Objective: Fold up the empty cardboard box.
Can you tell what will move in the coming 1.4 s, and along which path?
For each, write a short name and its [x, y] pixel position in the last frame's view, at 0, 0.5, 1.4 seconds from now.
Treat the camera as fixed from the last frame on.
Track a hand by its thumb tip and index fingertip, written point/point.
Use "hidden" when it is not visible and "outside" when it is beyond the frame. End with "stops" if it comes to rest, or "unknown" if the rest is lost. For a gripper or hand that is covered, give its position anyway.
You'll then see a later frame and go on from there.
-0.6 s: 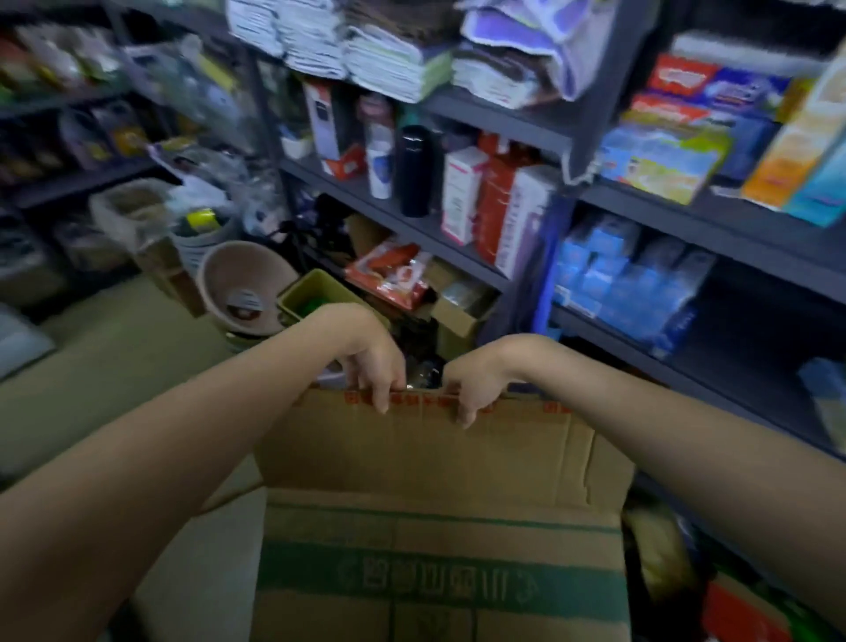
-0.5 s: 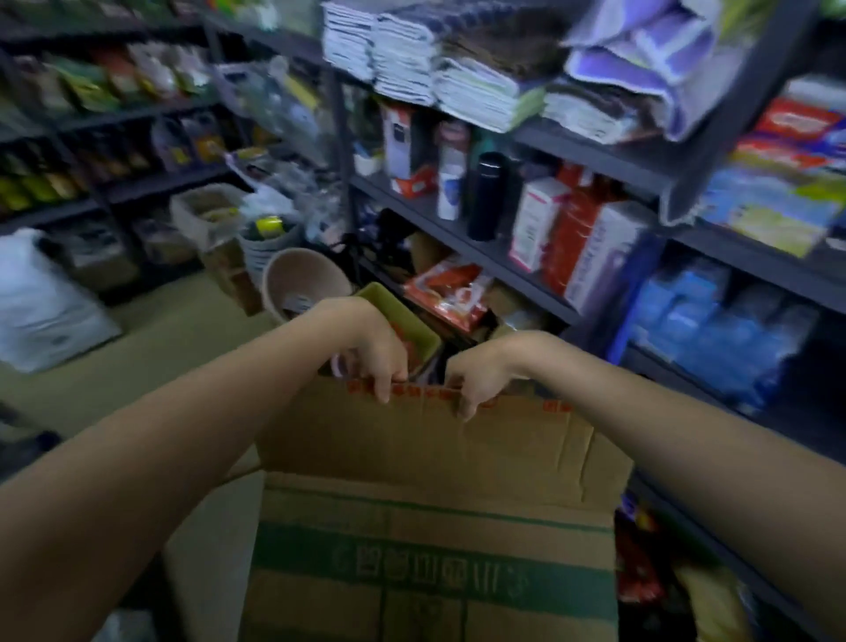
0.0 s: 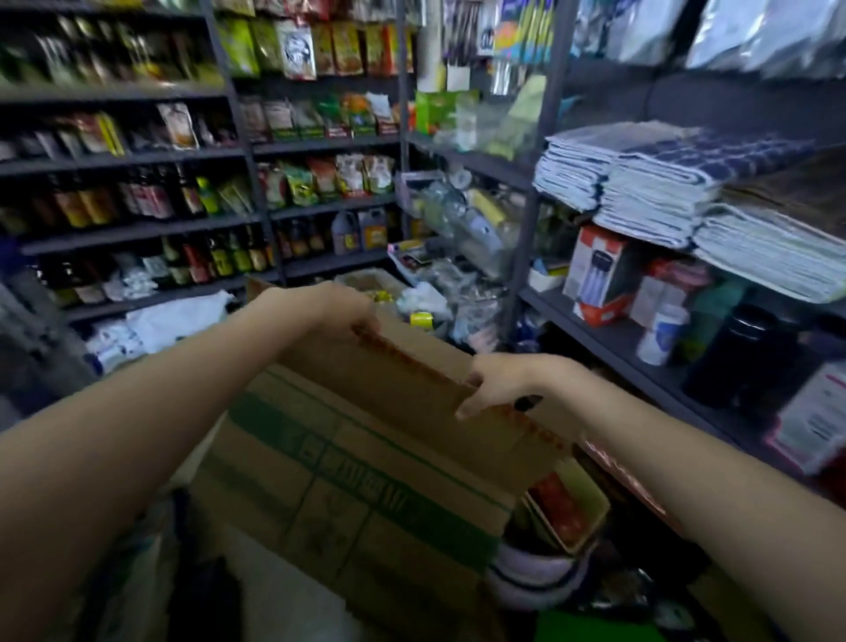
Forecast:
brown cardboard box with green stripe: [370, 457] [287, 290] [300, 279]
left hand: [357, 333]/[374, 345] [248, 233]/[262, 238] [271, 277]/[281, 273]
right hand: [451, 415]/[463, 401] [318, 234]/[322, 234] [272, 285]/[273, 290]

